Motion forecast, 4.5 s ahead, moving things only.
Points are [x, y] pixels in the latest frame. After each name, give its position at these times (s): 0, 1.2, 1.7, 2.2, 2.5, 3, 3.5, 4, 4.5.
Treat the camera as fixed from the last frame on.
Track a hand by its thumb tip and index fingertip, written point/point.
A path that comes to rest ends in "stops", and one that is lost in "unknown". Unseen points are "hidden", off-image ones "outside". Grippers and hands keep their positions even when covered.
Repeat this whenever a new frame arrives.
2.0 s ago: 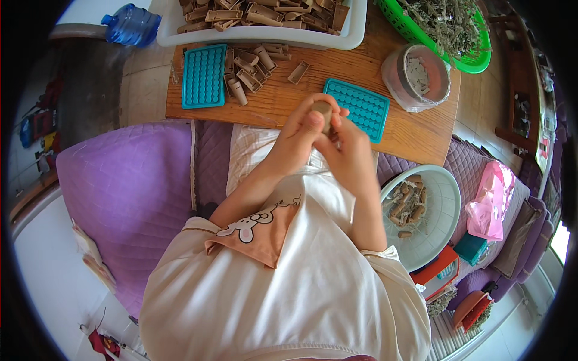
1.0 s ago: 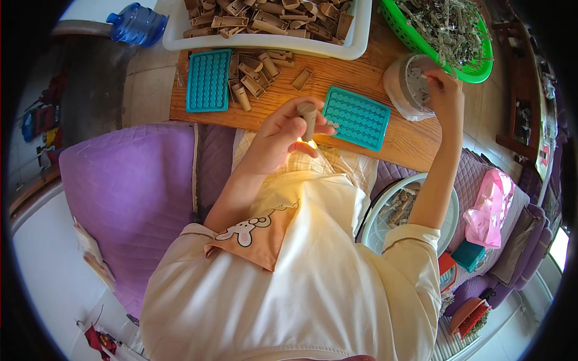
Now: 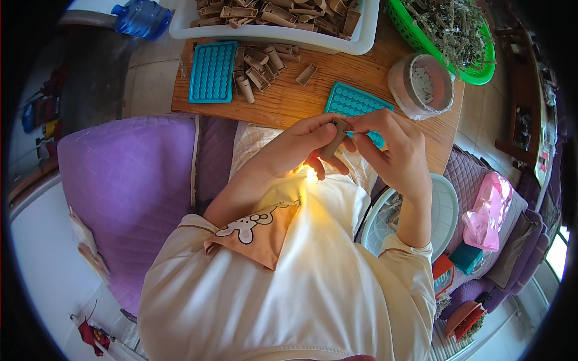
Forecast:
brown cork-shaped light: [334, 138] [339, 155] [431, 179] hidden hidden hidden hidden hidden hidden
brown plastic half shell: hidden hidden hidden hidden hidden outside [283, 46] [329, 91] [349, 109]
LED module with wire bundle: hidden hidden hidden hidden hidden hidden [535, 64] [375, 111] [363, 122]
left hand: [332, 123]/[351, 126] [342, 144]/[352, 153] [331, 90]/[334, 80] outside outside outside [295, 54]/[292, 20] [319, 80]/[340, 69] [356, 132]/[355, 87]
right hand: [360, 135]/[363, 128] [351, 156]/[346, 138] [423, 188]/[432, 179] [423, 177]/[429, 166] [450, 68]/[457, 60] [451, 3]/outside unknown

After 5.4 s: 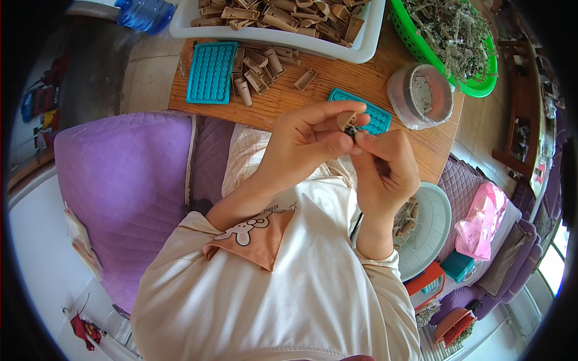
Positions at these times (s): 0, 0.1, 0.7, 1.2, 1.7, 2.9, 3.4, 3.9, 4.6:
brown plastic half shell: [347, 122] [340, 118] [334, 112] [322, 111] [325, 111] [287, 122] [299, 130] [308, 139] [294, 136]
LED module with wire bundle: [350, 132] [341, 124] [336, 116] [324, 111] [327, 111] [288, 123] [299, 131] [310, 136] [294, 137]
left hand: [349, 146]/[357, 106] [343, 135]/[353, 100] [322, 100]/[347, 89] [314, 100]/[335, 88] [311, 100]/[328, 84] [286, 112]/[294, 103] [297, 122]/[305, 113] [308, 136]/[316, 121] [294, 125]/[305, 121]
right hand: [351, 144]/[362, 140] [345, 146]/[351, 134] [341, 133]/[344, 121] [342, 136]/[352, 135] [341, 138]/[355, 135] [350, 126]/[356, 113] [342, 130]/[339, 121] [323, 136]/[329, 130] [340, 127]/[343, 116]

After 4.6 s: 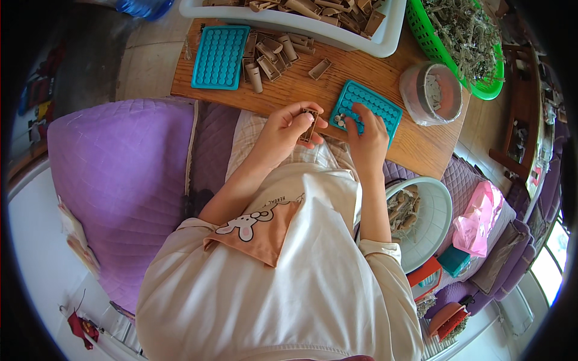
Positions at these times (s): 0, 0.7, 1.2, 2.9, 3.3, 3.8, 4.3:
brown plastic half shell: [308, 125] [325, 132] [310, 127] [303, 101] [325, 102] [347, 115] [363, 127]
brown plastic half-shell cover: [320, 69] [320, 69] [320, 69] [335, 60] [354, 112] [374, 120] [370, 129]
LED module with wire bundle: [308, 127] [326, 128] [310, 128] [303, 102] [325, 103] [348, 118] hidden
left hand: [309, 114]/[319, 110] [327, 136]/[336, 117] [316, 119]/[326, 117] [295, 96]/[306, 81] [315, 97]/[320, 77] [345, 120]/[349, 96] [367, 142]/[366, 110]
right hand: [353, 119]/[357, 108] [334, 134]/[346, 131] [346, 122]/[351, 111] [338, 78]/[335, 67] [351, 122]/[354, 96] [370, 135]/[379, 116] [352, 140]/[363, 124]

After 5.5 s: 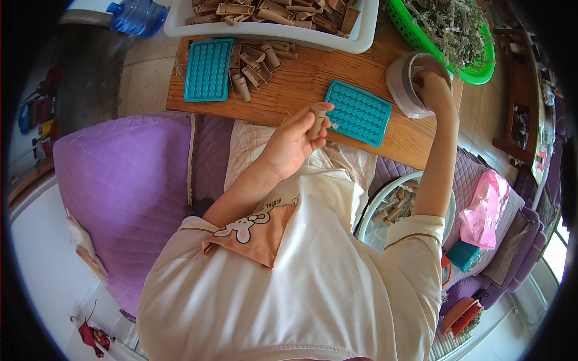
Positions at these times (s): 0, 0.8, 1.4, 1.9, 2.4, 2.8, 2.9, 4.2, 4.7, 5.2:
brown plastic half shell: [316, 121] [329, 126] [334, 137] [333, 146] [340, 152] [346, 160] [347, 160] hidden hidden hidden
brown plastic half-shell cover: [317, 121] [329, 126] [334, 137] [333, 146] [340, 152] [346, 160] [347, 160] hidden hidden hidden
brown plastic half shell: hidden hidden hidden hidden hidden hidden hidden hidden [337, 29] [347, 55]
left hand: [306, 109]/[325, 107] [313, 111]/[337, 112] [321, 123]/[340, 128] [324, 134]/[338, 138] [334, 139]/[346, 146] [343, 147]/[355, 155] [344, 147]/[355, 155] [334, 25]/[324, 18] [334, 29]/[336, 18] [360, 57]/[346, 18]
right hand: [419, 82]/[419, 77] [412, 90]/[410, 86] [348, 122]/[347, 120] [340, 135]/[342, 135] [352, 140]/[351, 140] [357, 153]/[358, 154] [360, 153]/[361, 154] [454, 92]/[454, 85] outside [514, 46]/[513, 42]

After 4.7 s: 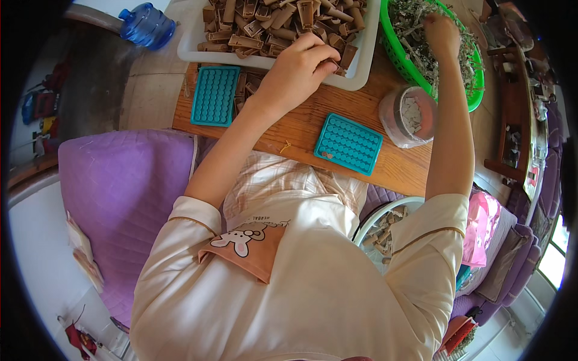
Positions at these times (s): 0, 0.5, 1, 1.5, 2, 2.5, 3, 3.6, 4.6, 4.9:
brown plastic half shell: [337, 68] [344, 93] [324, 129] [318, 136] [324, 131] [337, 146] [338, 149] [330, 139] [299, 133] [295, 145]
LED module with wire bundle: hidden [504, 73] [357, 135] [338, 162] [340, 152] [340, 154] [339, 151] [332, 139] [300, 134] [296, 145]
left hand: [334, 67]/[336, 57] [355, 96]/[345, 59] [318, 107]/[338, 114] [340, 137]/[339, 135] [316, 129]/[333, 120] [334, 158]/[342, 133] [333, 144]/[348, 130] [323, 135]/[337, 119] [300, 130]/[305, 115] [295, 138]/[302, 127]
right hand: [433, 20]/[433, 16] [499, 77]/[499, 73] [358, 143]/[367, 137] [341, 160]/[351, 158] [332, 163]/[345, 151] [337, 165]/[348, 160] [342, 167]/[343, 151] [342, 158]/[357, 141] [338, 143]/[341, 128] [336, 154]/[338, 144]

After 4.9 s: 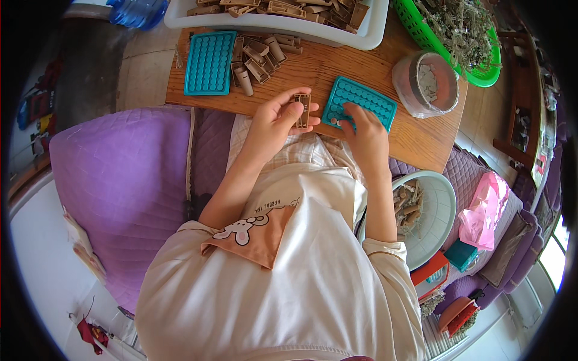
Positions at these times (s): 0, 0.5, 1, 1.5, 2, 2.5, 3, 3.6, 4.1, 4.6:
brown plastic half shell: [301, 110] [317, 125] [315, 127] [312, 125] [312, 128] [308, 136] [281, 140] [141, 135] [155, 132] [218, 125]
LED module with wire bundle: [302, 111] [318, 125] [316, 128] [313, 126] [312, 129] [309, 137] [282, 141] [158, 137] [167, 134] [221, 126]
teal battery tray: [359, 108] [359, 108] [359, 108] [359, 108] [359, 108] [359, 108] [355, 106] [198, 100] [206, 64] [210, 63]
left hand: [300, 103]/[308, 91] [316, 117]/[324, 105] [318, 121]/[326, 108] [314, 116]/[324, 108] [312, 120]/[323, 111] [310, 130]/[320, 123] [282, 131]/[294, 126] [133, 142]/[136, 122] [144, 134]/[150, 117] [204, 118]/[221, 103]
right hand: [347, 121]/[349, 110] [334, 123]/[336, 112] [327, 124]/[330, 115] [338, 124]/[342, 114] [339, 120]/[340, 114] [339, 132]/[346, 115] [366, 134]/[376, 85] [219, 104]/[227, 84] [217, 82]/[229, 66] [290, 100]/[289, 89]

